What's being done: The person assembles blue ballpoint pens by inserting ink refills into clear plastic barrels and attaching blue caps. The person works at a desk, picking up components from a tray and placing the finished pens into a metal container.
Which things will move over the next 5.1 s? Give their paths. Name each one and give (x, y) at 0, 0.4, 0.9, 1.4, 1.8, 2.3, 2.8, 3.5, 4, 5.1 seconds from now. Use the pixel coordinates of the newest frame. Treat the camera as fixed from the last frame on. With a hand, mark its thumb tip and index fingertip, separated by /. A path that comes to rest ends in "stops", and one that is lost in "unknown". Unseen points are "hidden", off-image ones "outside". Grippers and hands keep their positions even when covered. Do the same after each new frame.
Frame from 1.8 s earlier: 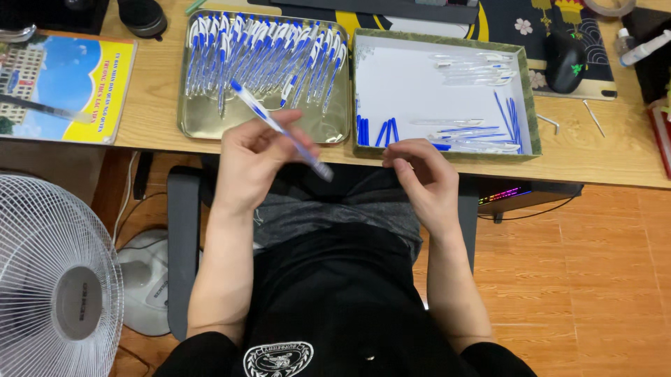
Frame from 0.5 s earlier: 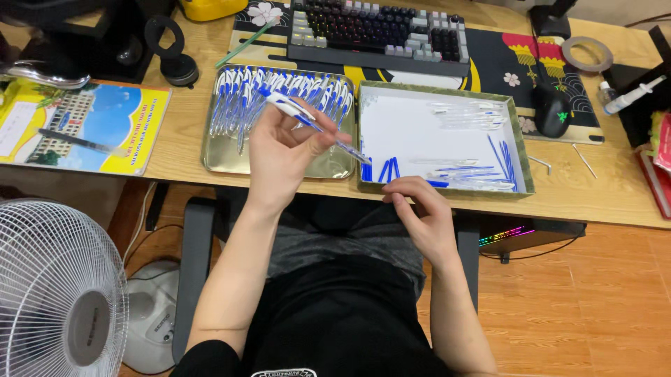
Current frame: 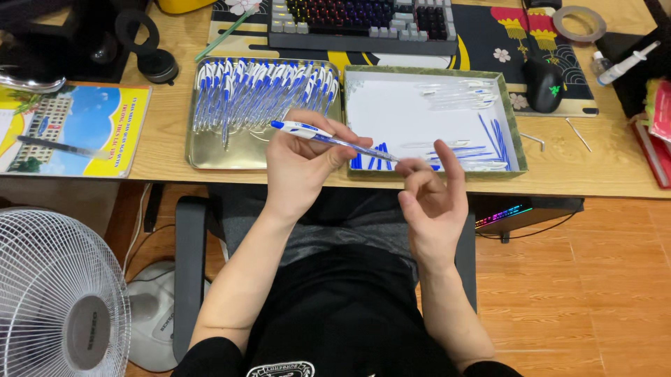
blue and white ballpoint pen: (335, 141) (340, 146) (351, 159) (353, 157) (265, 105) hidden hidden hidden hidden hidden
clear pen barrel with white clip: (434, 146) (434, 146) (434, 146) (434, 146) (434, 146) (434, 146) (396, 130) (330, 101) (309, 148) (353, 169)
left hand: (359, 151)/(332, 132) (358, 156)/(334, 136) (362, 167)/(358, 133) (327, 150)/(346, 134) (268, 74)/(259, 63) (291, 65)/(284, 53) (423, 150)/(413, 145) (336, 114)/(329, 96) (318, 155)/(289, 105) (355, 181)/(355, 154)
right hand: (399, 192)/(442, 143) (412, 189)/(432, 150) (404, 189)/(413, 184) (414, 183)/(450, 153) (446, 172)/(451, 155) (461, 167)/(464, 156) (537, 163)/(536, 156) (398, 125)/(388, 123) (355, 137)/(350, 128) (363, 148)/(364, 141)

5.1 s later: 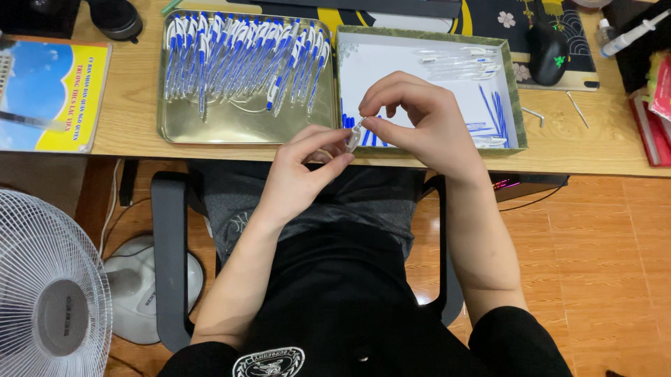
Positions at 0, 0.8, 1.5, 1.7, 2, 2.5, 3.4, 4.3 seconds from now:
clear pen barrel with white clip: (349, 146) (392, 181) (388, 173) (370, 170) (353, 176) (344, 174) (325, 164) (310, 156)
thin blue ink refill: hidden hidden (473, 96) (446, 125) (405, 161) (393, 166) (351, 153) (338, 141)
left hand: (351, 159)/(352, 128) (390, 172)/(400, 141) (388, 176)/(395, 162) (376, 169)/(379, 153) (374, 177)/(374, 163) (369, 172)/(373, 161) (348, 158)/(351, 151) (333, 147)/(335, 143)
right hand: (363, 122)/(364, 115) (531, 114)/(527, 112) (481, 98)/(481, 97) (427, 125)/(427, 110) (406, 164)/(396, 156) (403, 170)/(396, 165) (387, 132)/(395, 127) (371, 136)/(373, 117)

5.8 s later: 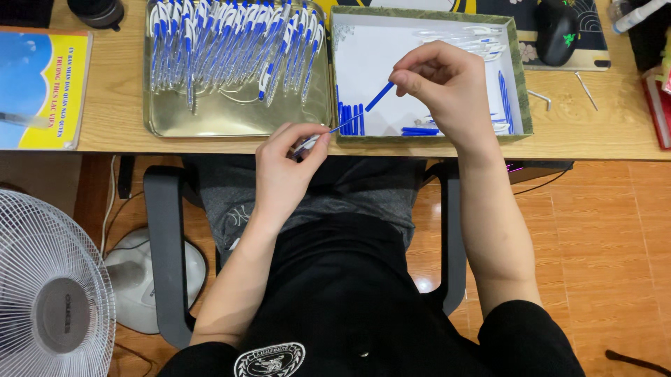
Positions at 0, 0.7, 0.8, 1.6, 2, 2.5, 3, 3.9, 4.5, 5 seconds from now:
clear pen barrel with white clip: (303, 148) (307, 149) (308, 148) (310, 147) (313, 149) (317, 150) (341, 147) (338, 146) (341, 138) (200, 25)
blue plastic pen cap: (380, 96) (344, 121) (343, 122) (341, 119) (342, 122) (338, 131) (345, 135) (316, 116) (299, 121) outside
left hand: (326, 137)/(329, 135) (330, 137)/(332, 133) (331, 138)/(333, 131) (331, 139)/(329, 123) (334, 142)/(332, 125) (334, 143)/(332, 128) (341, 147)/(344, 129) (315, 134)/(310, 104) (319, 135)/(300, 101) outside
right hand: (390, 76)/(399, 73) (356, 104)/(362, 102) (353, 105)/(358, 103) (346, 107)/(352, 103) (349, 109)/(351, 97) (340, 121)/(352, 111) (359, 144)/(357, 117) (349, 171)/(344, 167) (366, 152)/(361, 147) (416, 127)/(401, 130)

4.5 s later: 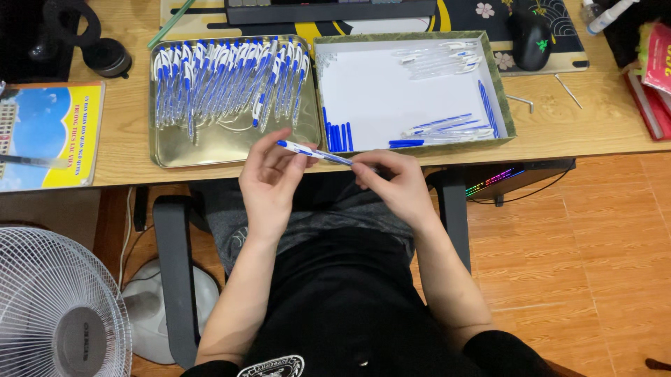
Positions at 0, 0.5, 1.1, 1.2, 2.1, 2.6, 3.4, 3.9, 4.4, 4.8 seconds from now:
clear pen barrel with white clip: (328, 157) (201, 69) hidden hidden hidden hidden hidden hidden hidden hidden
blue plastic pen cap: (288, 146) (192, 26) hidden hidden hidden hidden hidden hidden hidden hidden
clear pen barrel with white clip: hidden hidden hidden hidden hidden (365, 58) (203, 137) (292, 143) (309, 139) (316, 138)
left hand: (307, 156)/(288, 128) (195, 40)/(195, 26) (314, 71)/(322, 71) (317, 74)/(324, 70) (338, 54)/(326, 59) (359, 95)/(355, 76) (187, 127)/(174, 128) (301, 147)/(301, 140) (319, 143)/(316, 132) (325, 141)/(322, 131)
right hand: (354, 168)/(349, 165) (398, 141)/(385, 145) (479, 123)/(461, 127) (480, 123)/(462, 127) (439, 79)/(448, 73) (381, 48)/(370, 47) (345, 95)/(337, 98) (364, 99)/(365, 92) (332, 117)/(335, 112) (338, 123)/(335, 118)

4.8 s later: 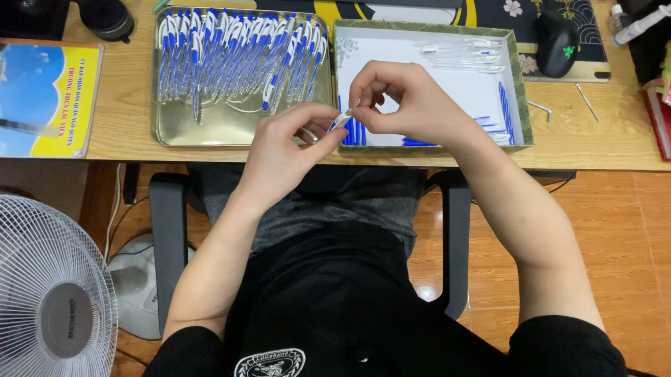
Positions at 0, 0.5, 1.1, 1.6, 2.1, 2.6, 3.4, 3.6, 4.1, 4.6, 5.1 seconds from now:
clear pen barrel with white clip: (334, 127) (329, 134) (336, 125) (345, 124) (338, 132) (338, 142) (353, 140) (346, 139) (341, 150) (327, 143) (334, 147)
small metal pen spring: (353, 107) (348, 104) (343, 94) (359, 98) hidden hidden hidden hidden hidden hidden hidden
thin blue ink refill: hidden hidden hidden hidden hidden hidden (428, 118) (410, 130) (370, 129) hidden hidden
blue plastic pen cap: hidden (363, 130) (363, 130) (363, 130) (363, 130) (363, 130) hidden hidden hidden (365, 131) (364, 116)
left hand: (344, 131)/(342, 120) (340, 132)/(339, 117) (341, 125)/(338, 108) (355, 127)/(352, 110) (347, 131)/(346, 113) (345, 140)/(345, 128) (361, 146)/(364, 126) (353, 146)/(358, 130) (354, 151)/(356, 135) (336, 144)/(340, 129) (344, 150)/(348, 134)
right hand: (359, 112)/(357, 107) (434, 79)/(432, 82) (462, 121)/(462, 127) (398, 149)/(360, 80) (459, 125)/(454, 128) (501, 107)/(516, 108) (426, 115)/(404, 112) (411, 132)/(391, 128) (381, 132)/(370, 66) (365, 128)/(375, 132) (375, 109)/(380, 92)

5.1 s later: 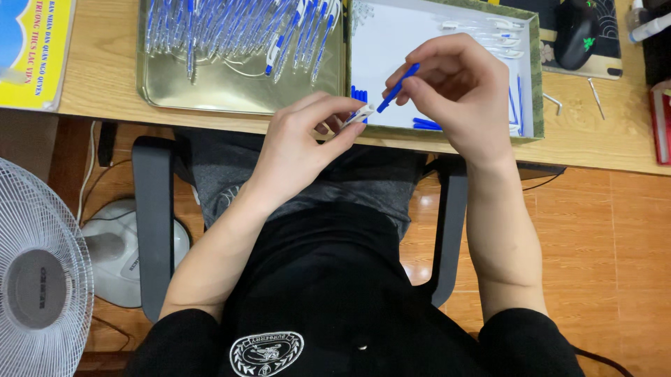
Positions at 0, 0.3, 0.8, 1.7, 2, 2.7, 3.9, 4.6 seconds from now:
clear pen barrel with white clip: (349, 121) (353, 121) (355, 122) (356, 121) (363, 146) (341, 123) (339, 134) (325, 129)
blue plastic pen cap: (397, 88) (396, 90) (398, 95) (381, 106) (357, 97) (313, 78) (323, 95) (297, 82)
left hand: (360, 126)/(365, 109) (363, 128)/(366, 110) (366, 128)/(369, 110) (366, 127)/(371, 108) (390, 134)/(394, 119) (336, 104)/(295, 60) (332, 129)/(304, 77) (320, 115)/(266, 54)
right hand: (401, 82)/(411, 63) (396, 89)/(409, 70) (392, 91)/(418, 76) (399, 102)/(390, 62) (404, 67)/outside (360, 163)/(355, 146) (355, 163)/(347, 155) (347, 167)/(338, 154)

